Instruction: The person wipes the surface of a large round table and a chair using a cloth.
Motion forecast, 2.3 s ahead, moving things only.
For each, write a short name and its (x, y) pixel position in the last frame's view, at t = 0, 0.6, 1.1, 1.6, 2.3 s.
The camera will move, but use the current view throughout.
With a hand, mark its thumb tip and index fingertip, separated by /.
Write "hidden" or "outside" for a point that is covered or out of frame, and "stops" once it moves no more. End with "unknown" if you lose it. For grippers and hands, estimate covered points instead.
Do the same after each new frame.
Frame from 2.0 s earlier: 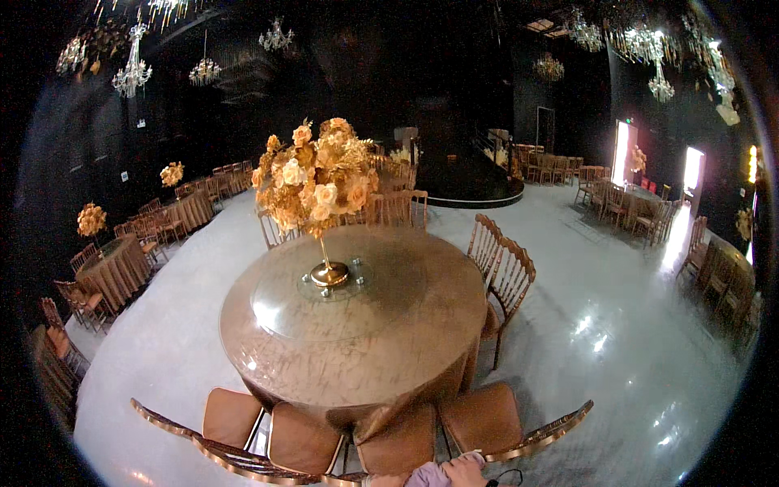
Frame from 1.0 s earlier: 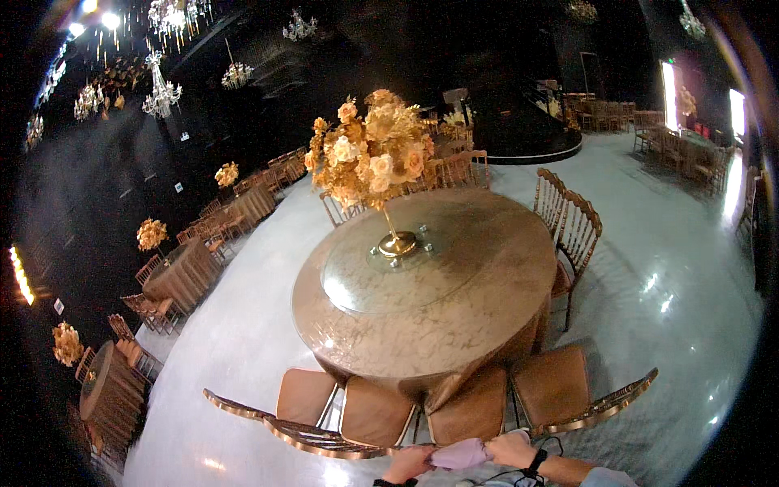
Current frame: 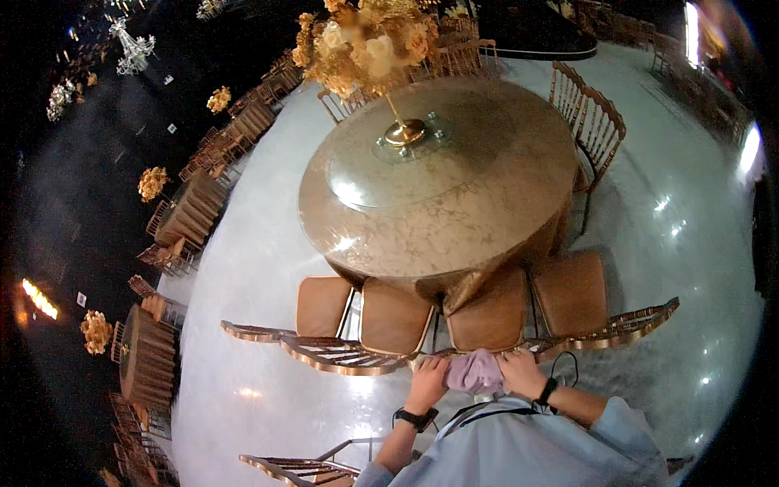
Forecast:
left hand: (447, 374)/(449, 361) (456, 371)/(454, 356) (463, 367)/(462, 359) (470, 373)/(464, 365) (456, 370)/(458, 360)

